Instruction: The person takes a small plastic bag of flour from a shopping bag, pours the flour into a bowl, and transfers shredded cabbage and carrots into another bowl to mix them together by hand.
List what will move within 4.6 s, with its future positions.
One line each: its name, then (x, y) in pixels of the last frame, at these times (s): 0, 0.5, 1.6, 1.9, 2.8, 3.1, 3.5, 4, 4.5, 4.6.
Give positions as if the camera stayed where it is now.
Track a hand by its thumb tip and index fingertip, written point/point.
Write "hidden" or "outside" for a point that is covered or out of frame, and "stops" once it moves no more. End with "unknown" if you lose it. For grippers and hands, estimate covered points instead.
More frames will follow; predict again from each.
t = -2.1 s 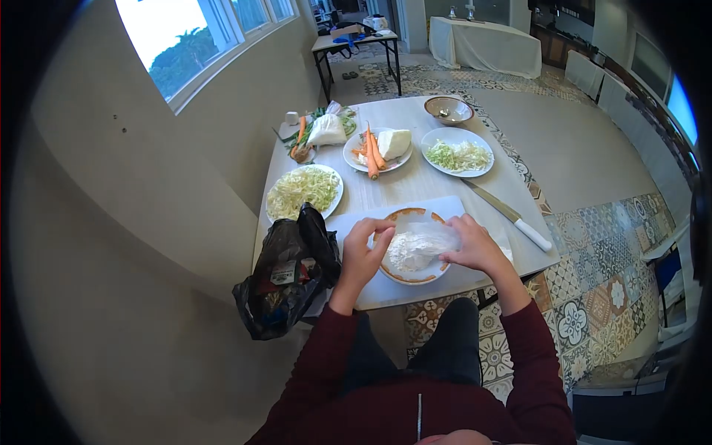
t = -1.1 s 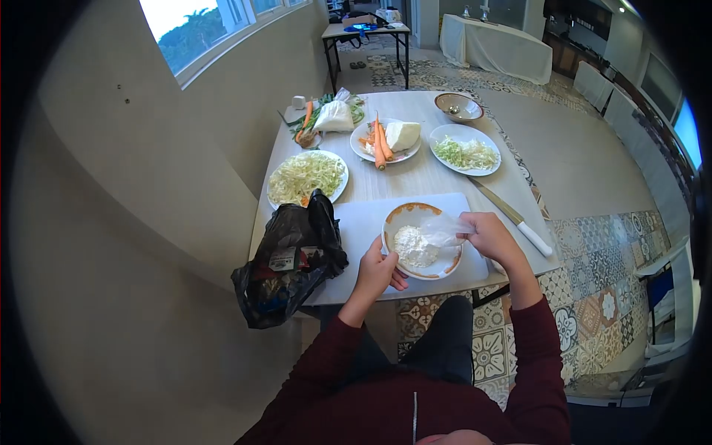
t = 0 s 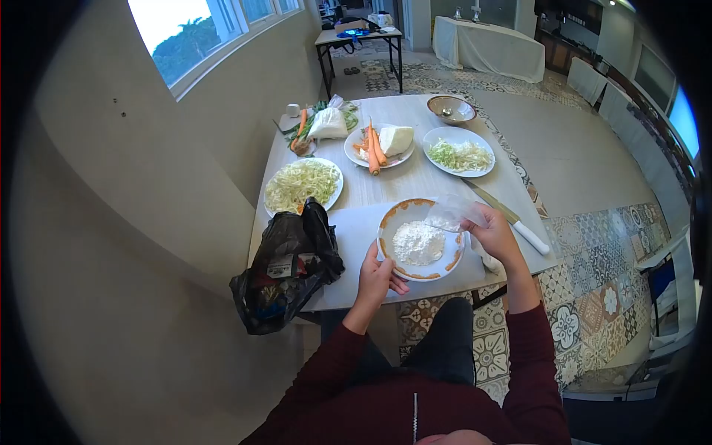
white bowl with orange-patterned rim: (421, 239) (414, 225) (441, 208) (461, 201) (437, 216) (420, 230) (415, 233) (422, 217) (427, 179) (427, 179)
nearly empty clear plastic flour bag: (458, 217) (466, 210) (496, 208) (520, 216) (532, 208) (526, 211) (521, 203) stops
left hand: (390, 259)/(389, 240) (385, 248)/(386, 231) (407, 228)/(407, 210) (425, 219)/(426, 201) (404, 233)/(407, 217) (389, 247)/(390, 230) (383, 250)/(385, 237) (401, 236)/(402, 219) (418, 196)/(419, 187) (417, 195)/(420, 187)
right hand: (461, 224)/(463, 215) (463, 214)/(463, 211) (503, 193)/(503, 190) (533, 195)/(535, 191) (551, 181)/(551, 180) (544, 196)/(547, 188) (517, 213)/(519, 207) (521, 210)/(524, 206) stops

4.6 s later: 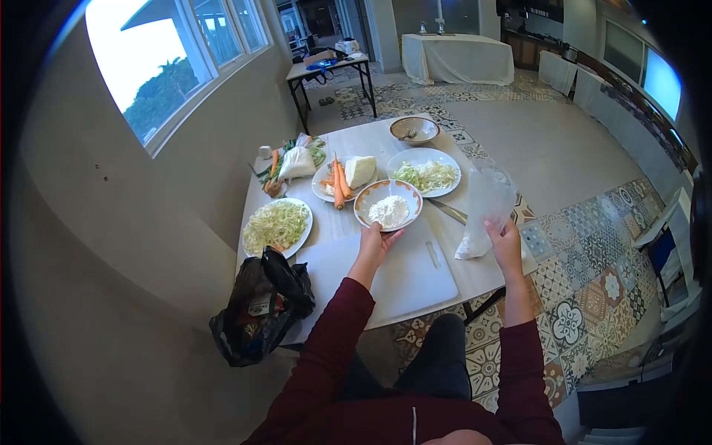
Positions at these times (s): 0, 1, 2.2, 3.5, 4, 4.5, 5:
nearly empty clear plastic flour bag: (487, 210) (470, 191) (362, 148) (243, 167) (323, 99) (361, 129) (360, 135)
brown ceramic bowl: (414, 130) (414, 130) (414, 130) (405, 153) (387, 259) (388, 268) (382, 280)
metal spoon: hidden (405, 135) (405, 135) (403, 156) (397, 268) (397, 277) (357, 280)
metal fork: hidden (404, 135) (404, 135) (398, 154) (391, 266) (390, 273) (344, 276)
left hand: (380, 223)/(383, 214) (444, 245)/(424, 220) (384, 172)/(390, 180) (265, 172)/(268, 180) (337, 106)/(343, 114) (370, 139)/(370, 147) (351, 166)/(356, 167)
right hand: (487, 222)/(488, 216) (465, 207)/(464, 204) (440, 186)/(443, 180) (436, 151)/(431, 149) (418, 246)/(410, 242) (416, 254)/(415, 252) (409, 260)/(401, 252)

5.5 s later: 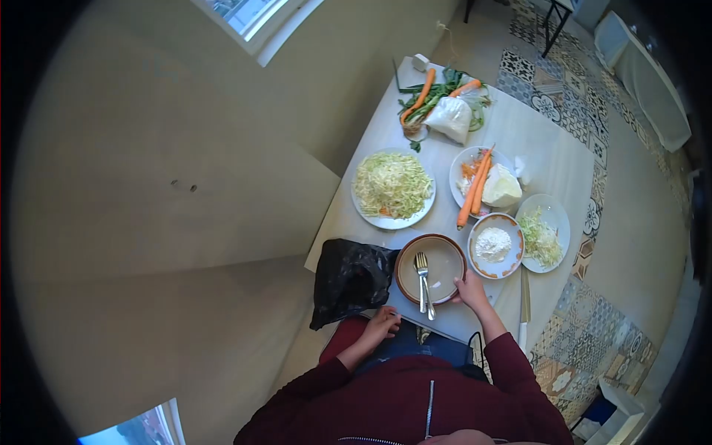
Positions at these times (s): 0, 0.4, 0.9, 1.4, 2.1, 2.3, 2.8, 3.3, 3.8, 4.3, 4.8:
black plastic shopping bag: (350, 278) (340, 263) (327, 262) (319, 260) stops
pinch of shredded carrot: hidden hidden hidden hidden hidden hidden (392, 206) (398, 205) (409, 208) (441, 267) (436, 261)
left hand: (396, 315)/(398, 313) (330, 268)/(335, 269) (319, 275)/(319, 276) (405, 260)/(393, 247) (365, 162)/(355, 153) (374, 166)/(363, 160) (388, 178)/(369, 164) (388, 178)/(368, 166) unknown
right hand: (455, 277)/(455, 278) (456, 262)/(462, 267) (406, 225)/(404, 219) (385, 214)/(380, 206) (387, 213)/(383, 208) (388, 212)/(384, 208) (395, 210)/(389, 204) (398, 204)/(394, 197) (406, 208)/(405, 201) (442, 260)/(441, 254) (438, 268)/(441, 262)

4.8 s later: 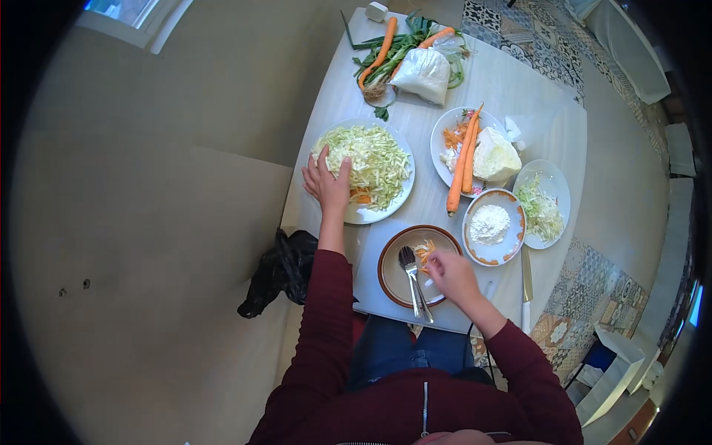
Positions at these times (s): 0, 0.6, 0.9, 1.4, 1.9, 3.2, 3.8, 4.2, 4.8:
metal spoon: (417, 285) (438, 285) (504, 278) (503, 265) stops
metal fork: (412, 281) (439, 288) (504, 283) (515, 278) (523, 277) (511, 264) stops
right hand: (430, 267)/(433, 259) (452, 295)/(447, 282) (503, 287)/(502, 281) (514, 278)/(511, 277) (522, 278)/(519, 278) (470, 234)/(471, 217) (370, 211)/(361, 198) (359, 199)/(353, 189) (362, 196)/(360, 189)

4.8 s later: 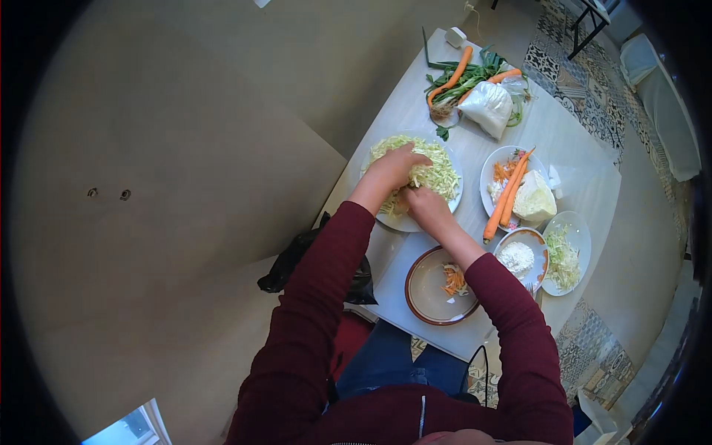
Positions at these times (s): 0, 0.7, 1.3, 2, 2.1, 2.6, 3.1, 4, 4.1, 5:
pinch of shredded carrot: (404, 197) (431, 189) (452, 289) (443, 290) stops
handful of shredded cabbage and carrot: hidden hidden hidden hidden hidden hidden (405, 178) (425, 170) (426, 169) (458, 284)
left hand: (401, 179)/(429, 163) (401, 177)/(430, 162) (400, 175)/(429, 160) (400, 167)/(426, 157) (399, 166)/(426, 157) (400, 164)/(425, 154) (402, 164)/(426, 155) (408, 168)/(427, 150) (408, 168)/(426, 150) (403, 164)/(427, 149)
right hand: (410, 204)/(410, 198) (426, 192)/(423, 182) (454, 300)/(452, 283) (409, 202)/(405, 191) (406, 194)/(403, 183) (409, 205)/(404, 196) (407, 192)/(404, 186) (414, 178)/(413, 169) (416, 177)/(414, 168) (452, 299)/(450, 284)

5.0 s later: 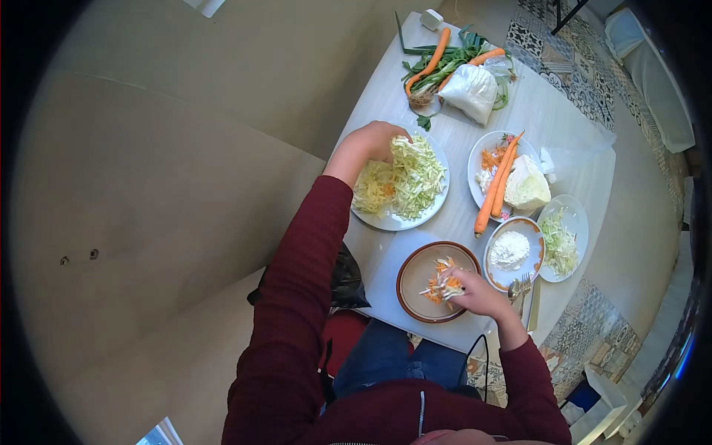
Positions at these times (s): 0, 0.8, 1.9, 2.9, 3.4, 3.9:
pinch of shredded cabbage and carrot: hidden hidden (386, 182) (433, 255) (436, 276) (435, 276)
right hand: (444, 299)/(442, 283) (424, 253)/(422, 239) (390, 195)/(387, 196) (425, 244)/(418, 239) (442, 285)/(442, 283) (412, 200)/(412, 197)

